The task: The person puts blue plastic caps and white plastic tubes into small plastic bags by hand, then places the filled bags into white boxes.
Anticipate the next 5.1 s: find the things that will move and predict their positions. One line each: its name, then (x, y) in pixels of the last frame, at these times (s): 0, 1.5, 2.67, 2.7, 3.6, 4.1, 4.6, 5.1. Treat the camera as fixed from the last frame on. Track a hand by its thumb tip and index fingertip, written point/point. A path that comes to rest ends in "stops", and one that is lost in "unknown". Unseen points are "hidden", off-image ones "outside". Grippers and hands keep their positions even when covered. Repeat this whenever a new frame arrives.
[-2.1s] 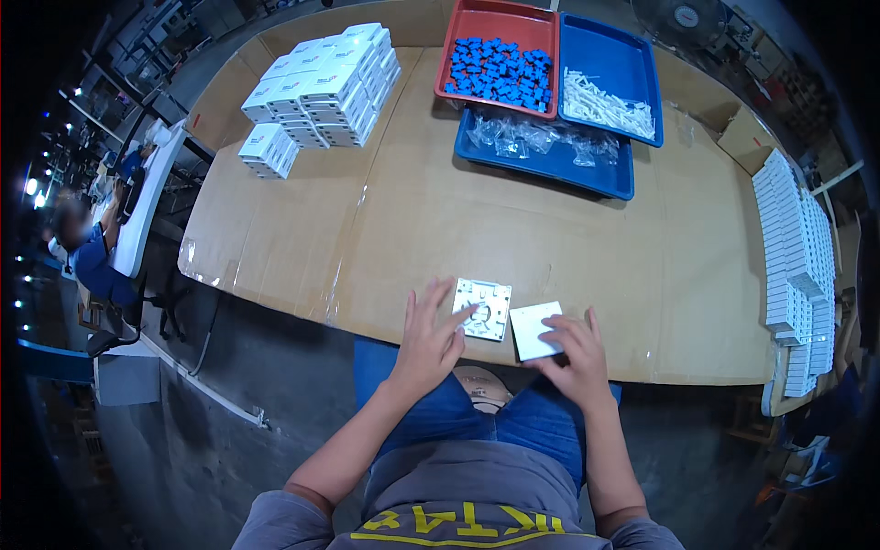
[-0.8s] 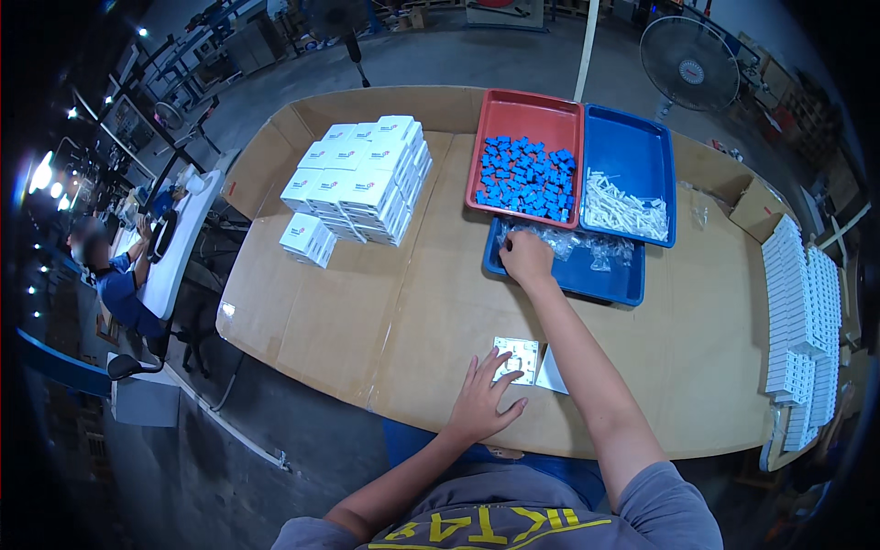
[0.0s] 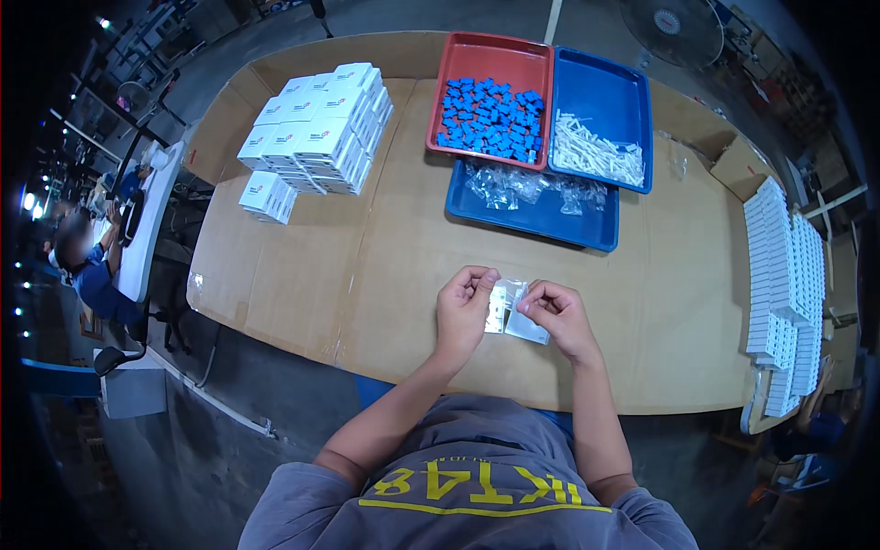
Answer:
small clear plastic bag: (509, 298) (512, 309) (512, 306) (512, 307) (509, 318) (511, 315) (510, 320) (499, 347)
left hand: (490, 271)/(496, 278) (502, 294)/(508, 297) (519, 320)/(517, 288) (519, 320)/(517, 288) (506, 302)/(519, 318) (506, 304)/(522, 313) (506, 306)/(522, 318) (493, 324)/(522, 341)
right hand: (519, 305)/(522, 305) (525, 305)/(518, 300) (522, 303)/(517, 298) (522, 303)/(517, 298) (523, 319)/(520, 316) (522, 301)/(508, 320) (525, 315)/(510, 320) (596, 149)/(595, 144)

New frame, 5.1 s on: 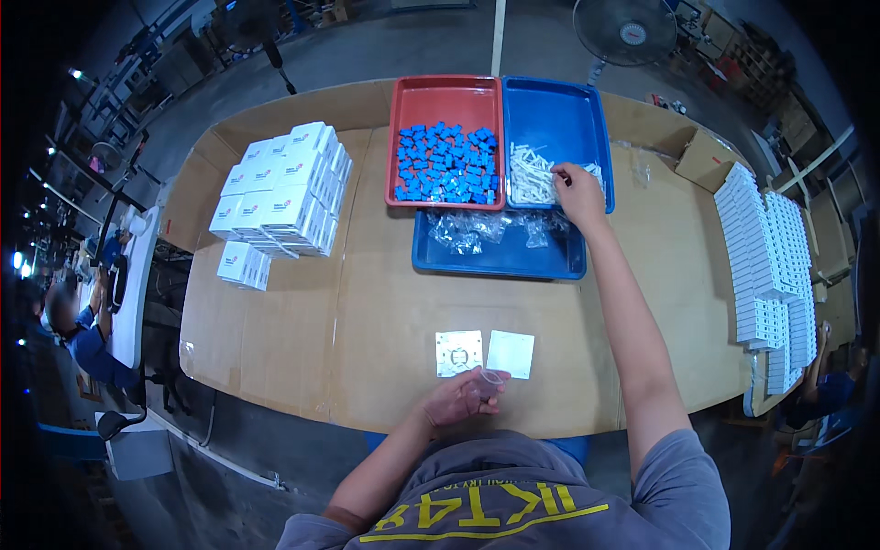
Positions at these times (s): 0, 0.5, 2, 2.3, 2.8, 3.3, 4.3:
small clear plastic bag: (484, 386) (489, 389) (488, 351) (495, 348) (493, 350) (489, 351) (481, 360)
small white plastic tube: hidden (551, 165) (504, 327) (504, 332) (495, 337) hidden hidden
left hand: (475, 365)/(505, 378) (482, 371)/(508, 384) (479, 330)/(504, 339) (485, 326)/(506, 338) (484, 328)/(506, 335) (480, 327)/(505, 329) (474, 337)/(497, 343)
right hand: (556, 177)/(555, 171) (551, 166)/(551, 166) (510, 323)/(506, 318) (515, 327)/(510, 323) (503, 333)/(499, 333) (487, 335)/(481, 339) (484, 335)/(488, 345)

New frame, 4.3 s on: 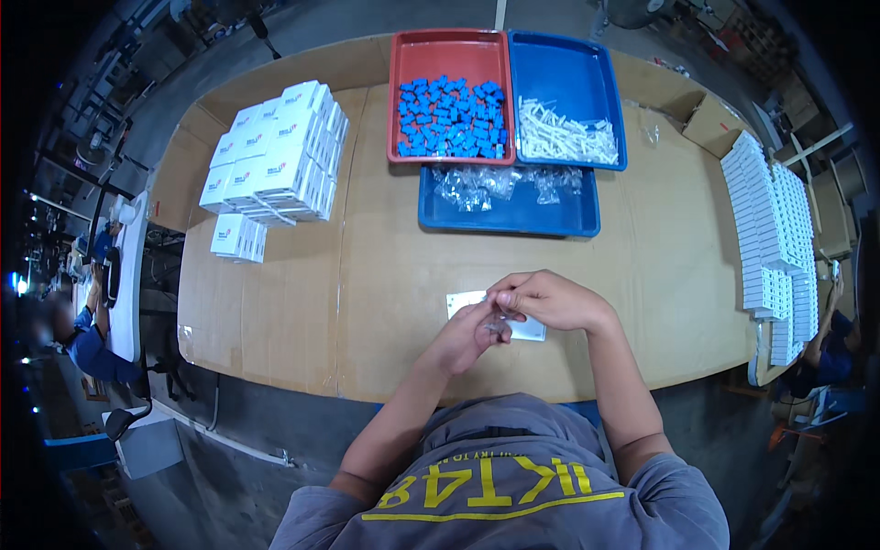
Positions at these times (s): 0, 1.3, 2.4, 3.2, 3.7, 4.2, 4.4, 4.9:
small clear plastic bag: (495, 322) (499, 331) (518, 325) (515, 333) (514, 332) (508, 328) (508, 334) (501, 337)
small white plastic tube: hidden (584, 122) (530, 306) (512, 336) (509, 339) (503, 336) (503, 342) (496, 344)
left hand: (487, 297)/(512, 303) (486, 311)/(517, 315) (504, 305)/(533, 313) (506, 309)/(528, 317) (509, 313)/(530, 313) (502, 307)/(527, 312) (502, 316)/(527, 318) (493, 320)/(520, 321)
right hand: (501, 296)/(503, 306) (593, 128)/(580, 124) (539, 306)/(537, 298) (522, 323)/(511, 325) (512, 324)/(511, 332) (527, 291)/(517, 294) (547, 200)/(541, 197) (557, 122)/(552, 119)

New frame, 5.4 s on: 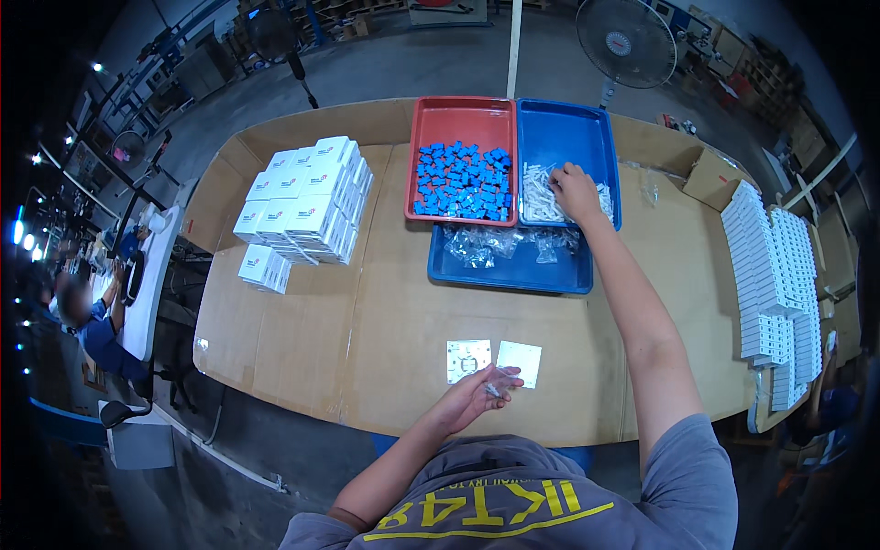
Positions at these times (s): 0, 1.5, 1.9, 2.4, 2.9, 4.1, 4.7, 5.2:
small clear plastic bag: (496, 386) (502, 364) (498, 370) (498, 374) (498, 375) (500, 381) stops
small white plastic tube: (492, 390) (495, 373) (493, 377) (496, 378) (496, 379) (497, 389) (494, 394) (490, 391)
right hand: (556, 184)/(556, 184) (525, 344)/(524, 337) (511, 361)/(506, 357) (500, 361)/(495, 365) (499, 356)/(493, 364) (585, 223)/(583, 220) (600, 190)/(601, 185) (594, 184)/(597, 183)

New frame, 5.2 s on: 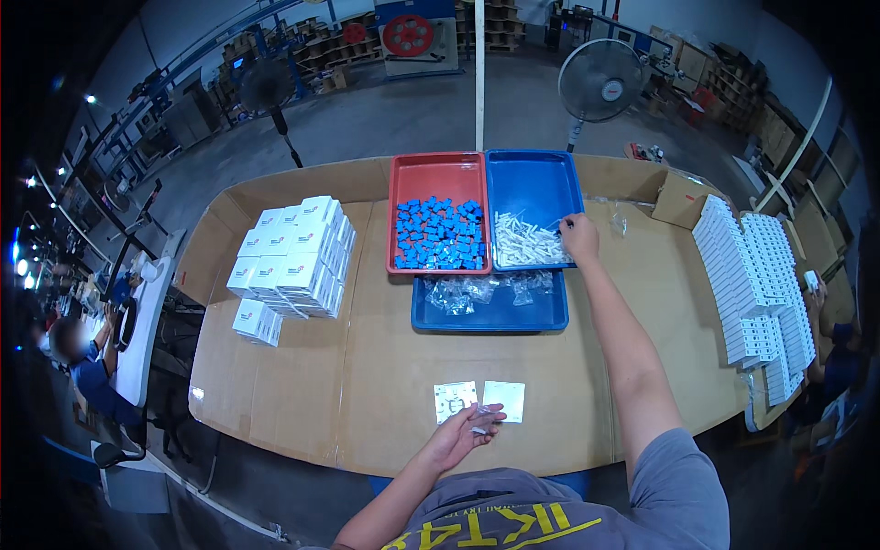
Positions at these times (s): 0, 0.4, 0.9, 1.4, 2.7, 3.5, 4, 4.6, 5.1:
small white plastic tube: (565, 221) (559, 221) (516, 372) (495, 397) hidden hidden hidden hidden hidden
right hand: (562, 224)/(566, 223) (567, 223)/(556, 220) (524, 370)/(517, 369) (506, 399)/(501, 391) (490, 403)/(485, 411) (511, 352)/(505, 354) (555, 256)/(554, 253) (554, 242)/(554, 242) (570, 255)/(560, 246)

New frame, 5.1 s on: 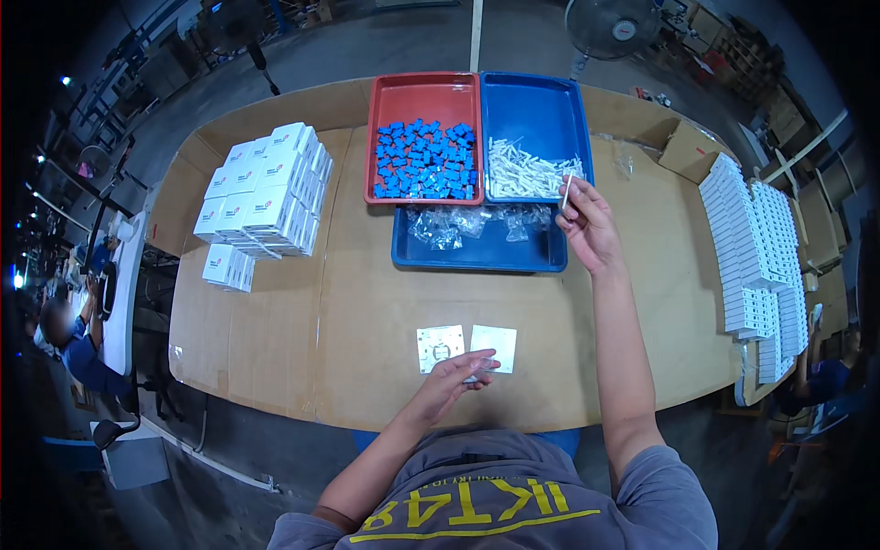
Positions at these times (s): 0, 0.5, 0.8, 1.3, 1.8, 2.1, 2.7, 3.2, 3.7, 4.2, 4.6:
small clear plastic bag: (477, 371) (468, 355) (474, 354) (473, 358) (476, 349) (458, 344) stops
small white plastic tube: (567, 192) (490, 327) (483, 333) (472, 348) hidden hidden hidden hidden hidden hidden hidden
left hand: (472, 360)/(492, 356) (451, 340)/(480, 340) (459, 339)/(487, 340) (463, 342)/(486, 347) (477, 351)/(495, 350) (463, 342)/(462, 335) (449, 336)/(451, 328) (451, 336)/(453, 328) (456, 339)/(456, 334) (458, 339)/(458, 335) (462, 341)/(463, 337)
right hand: (574, 188)/(564, 177) (506, 320)/(503, 315) (498, 334)/(494, 328) (486, 350)/(483, 349) (480, 340)/(474, 322) (475, 335)/(474, 306) (475, 332)/(472, 324) (476, 330)/(472, 324) (478, 333)/(475, 329) (471, 336)/(469, 329) (472, 339)/(469, 333)

